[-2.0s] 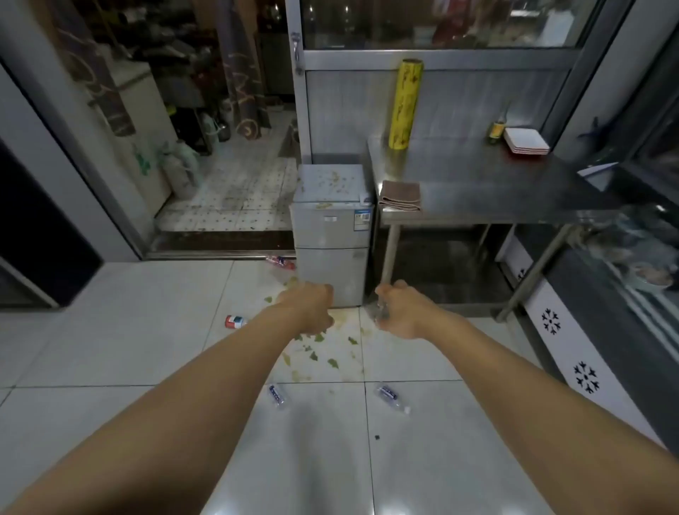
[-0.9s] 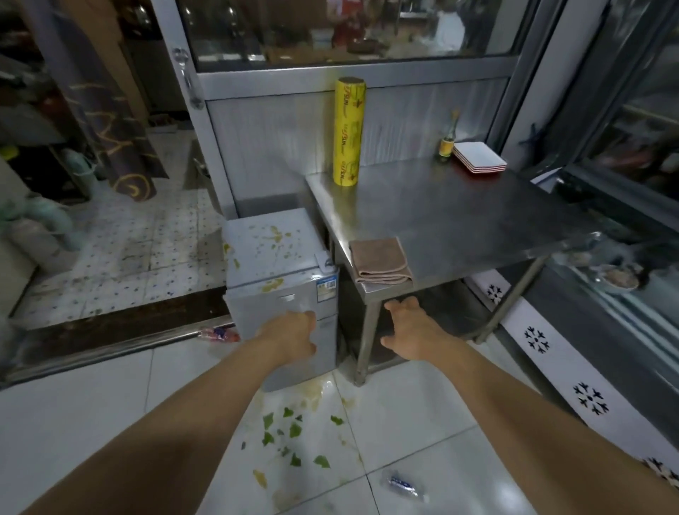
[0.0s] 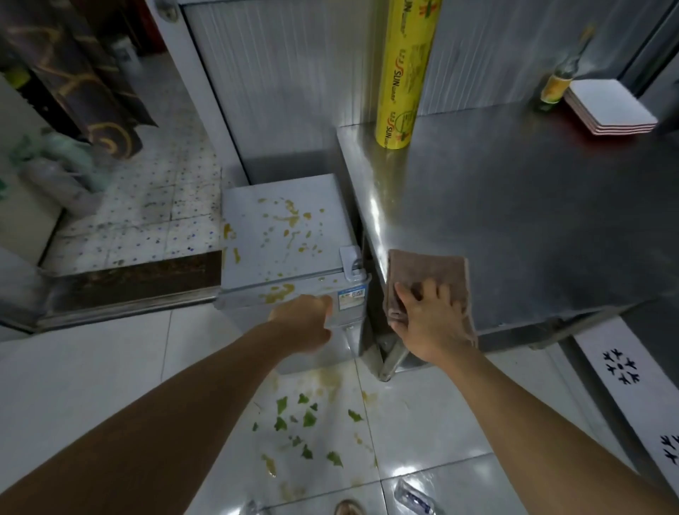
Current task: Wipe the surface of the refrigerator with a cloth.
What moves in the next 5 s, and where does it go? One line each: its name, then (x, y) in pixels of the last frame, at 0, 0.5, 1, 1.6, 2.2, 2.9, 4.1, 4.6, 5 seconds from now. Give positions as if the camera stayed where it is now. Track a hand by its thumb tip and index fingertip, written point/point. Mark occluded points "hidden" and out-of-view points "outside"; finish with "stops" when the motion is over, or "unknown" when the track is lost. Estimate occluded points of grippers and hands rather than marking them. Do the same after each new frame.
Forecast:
brown cleaning cloth: (429, 292) (373, 306) (329, 328) (324, 253) (340, 268) (290, 277) (247, 282) (247, 294) (332, 280)
left hand: (329, 326)/(326, 306) (242, 329)/(248, 307) (194, 310)/(204, 289) (244, 281)/(256, 266) (238, 283)/(255, 271) (234, 305)/(242, 280) (188, 292)/(197, 273) (201, 287)/(210, 268) (241, 299)/(247, 276)
right hand: (390, 316)/(399, 280) (356, 310)/(353, 305) (326, 306)/(325, 305) (314, 268)/(324, 257) (329, 274)/(340, 252) (266, 283)/(277, 264) (215, 292)/(229, 267) (229, 317)/(227, 286) (312, 296)/(319, 267)

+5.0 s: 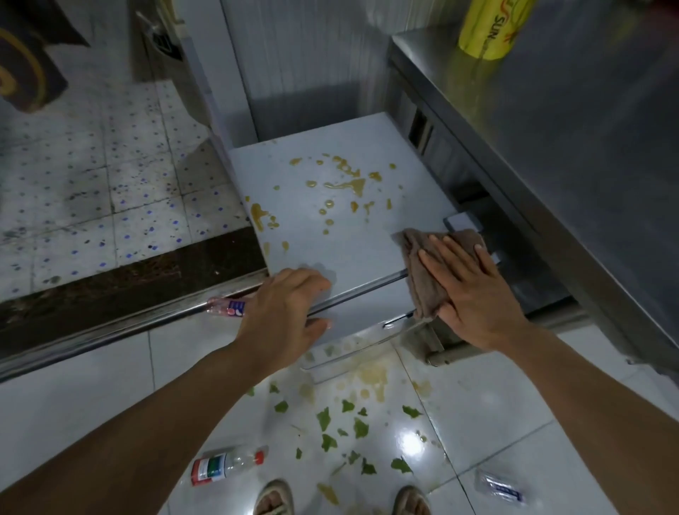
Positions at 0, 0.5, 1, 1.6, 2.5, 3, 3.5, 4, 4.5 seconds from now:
brown cleaning cloth: (440, 268) (437, 257) (434, 226) (354, 207) (395, 181) (368, 133) (362, 159) (344, 175) (302, 147)
left hand: (325, 325)/(325, 286) (361, 288)/(372, 252) (365, 288)/(374, 255) (301, 307)/(306, 278) (337, 228)/(311, 161) (336, 233)/(309, 167) (336, 232)/(310, 165) (336, 229)/(302, 165) (305, 229)/(269, 174)
right hand: (430, 299)/(423, 252) (420, 275)/(435, 235) (420, 231)/(433, 207) (332, 223)/(332, 188) (375, 191)/(391, 159) (354, 137)/(358, 110) (343, 169)/(344, 140) (331, 189)/(324, 162) (284, 161)/(280, 136)

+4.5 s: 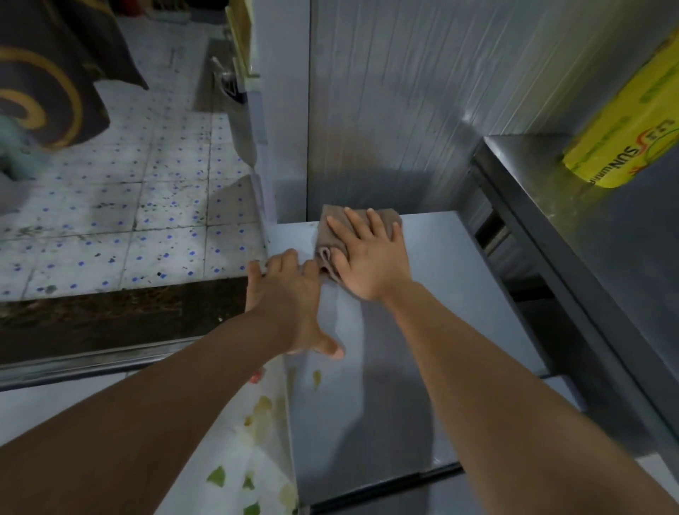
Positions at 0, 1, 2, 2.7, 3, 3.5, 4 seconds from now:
brown cleaning cloth: (355, 236) (325, 299) (328, 441) (392, 331) (474, 334) (430, 429) (478, 489)
left hand: (343, 349)/(312, 263) (283, 328)/(270, 259) (262, 353)/(283, 289) (309, 382)/(301, 303) (354, 389)/(354, 318) (310, 425)/(324, 352) (338, 445)/(363, 381)
right hand: (332, 249)/(333, 217) (301, 322)/(304, 281) (287, 497)/(294, 404) (364, 345)/(375, 295) (452, 342)/(474, 297) (391, 459)/(400, 388) outside/(462, 447)

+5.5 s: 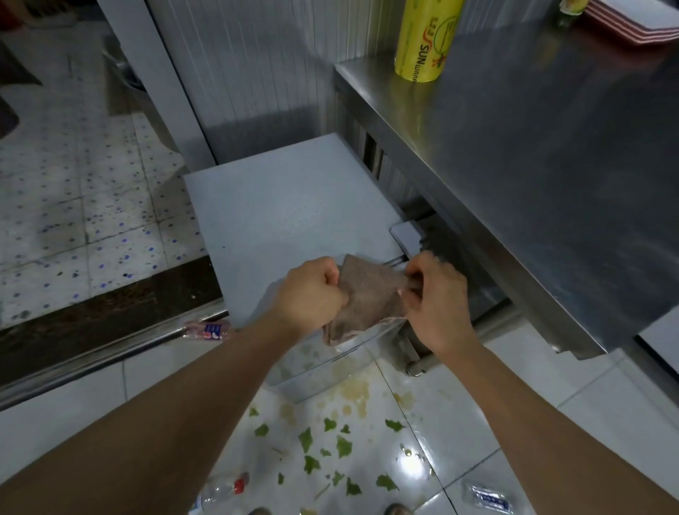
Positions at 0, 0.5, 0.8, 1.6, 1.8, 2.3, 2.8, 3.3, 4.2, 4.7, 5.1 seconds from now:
brown cleaning cloth: (366, 297) (333, 262) (389, 218) (364, 207) (362, 204) (338, 156) (336, 166) (325, 161) (318, 148) (215, 178) (231, 242)
left hand: (339, 294)/(336, 290) (294, 244)/(318, 216) (346, 215)/(364, 202) (294, 238)/(296, 204) (283, 225)/(275, 189) (269, 208)/(260, 179) (228, 210)/(237, 181) (219, 207)/(217, 178) (225, 204)/(219, 176) (167, 227)/(163, 197) (166, 240)/(164, 210)
right hand: (401, 289)/(404, 273) (363, 279)/(358, 249) (420, 245)/(424, 231) (349, 213)/(357, 185) (353, 216)/(360, 187) (336, 168)/(335, 141) (332, 176)/(332, 152) (321, 171)/(322, 148) (305, 151)/(302, 137) (193, 187)/(180, 171) (215, 279)/(202, 276)

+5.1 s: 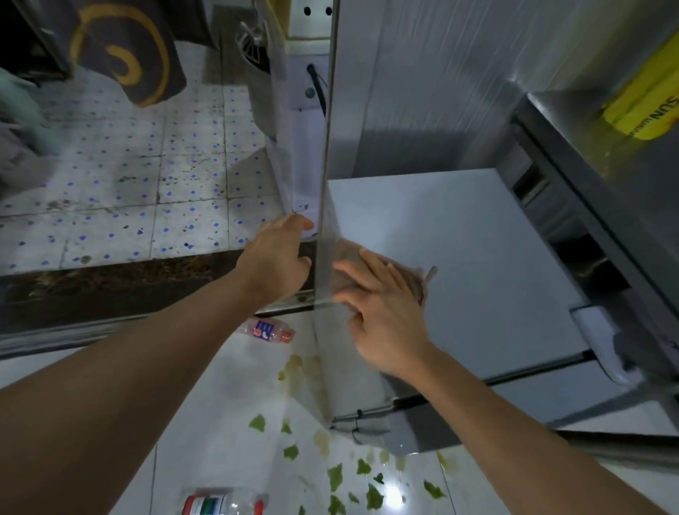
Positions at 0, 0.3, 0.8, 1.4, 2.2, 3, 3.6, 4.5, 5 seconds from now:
brown cleaning cloth: (382, 278) (398, 313) (414, 248) (550, 317) (572, 322) (438, 409) (411, 411) (448, 439) (593, 400)
left hand: (307, 255)/(310, 219) (320, 277)/(326, 241) (348, 292)/(351, 237) (381, 326)/(387, 280) (417, 367)/(439, 321) (362, 419)/(395, 374) (334, 423)/(358, 387) (400, 449)/(421, 440) (400, 438)/(416, 431)
right hand: (356, 319)/(336, 307) (372, 354)/(344, 332) (390, 267)/(383, 230) (542, 345)/(542, 302) (549, 354)/(561, 294) (427, 455)/(420, 396) (394, 430)/(395, 405) (408, 446)/(434, 442) (578, 391)/(652, 408)

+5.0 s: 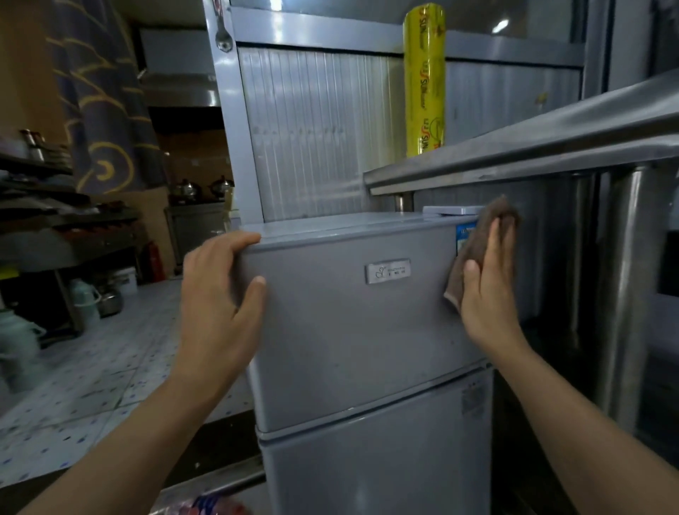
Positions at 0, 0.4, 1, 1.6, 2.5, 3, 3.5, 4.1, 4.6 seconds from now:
brown cleaning cloth: (480, 253) (475, 288) (422, 297) (275, 304) (296, 357) (430, 328) (470, 320) (486, 378) (417, 391)
left hand: (258, 277)/(257, 234) (257, 284)/(260, 237) (226, 291)/(244, 234) (203, 312)/(218, 250) (236, 344)/(233, 305) (261, 339)/(235, 291) (263, 338)/(239, 295) (263, 412)/(259, 393) (267, 412)/(262, 401)
right hand: (468, 258)/(503, 214) (447, 300)/(483, 263) (388, 317)/(426, 276) (259, 354)/(235, 307) (274, 403)/(255, 360) (393, 350)/(421, 305) (447, 332)/(471, 292) (473, 376)/(508, 350) (378, 420)/(405, 376)

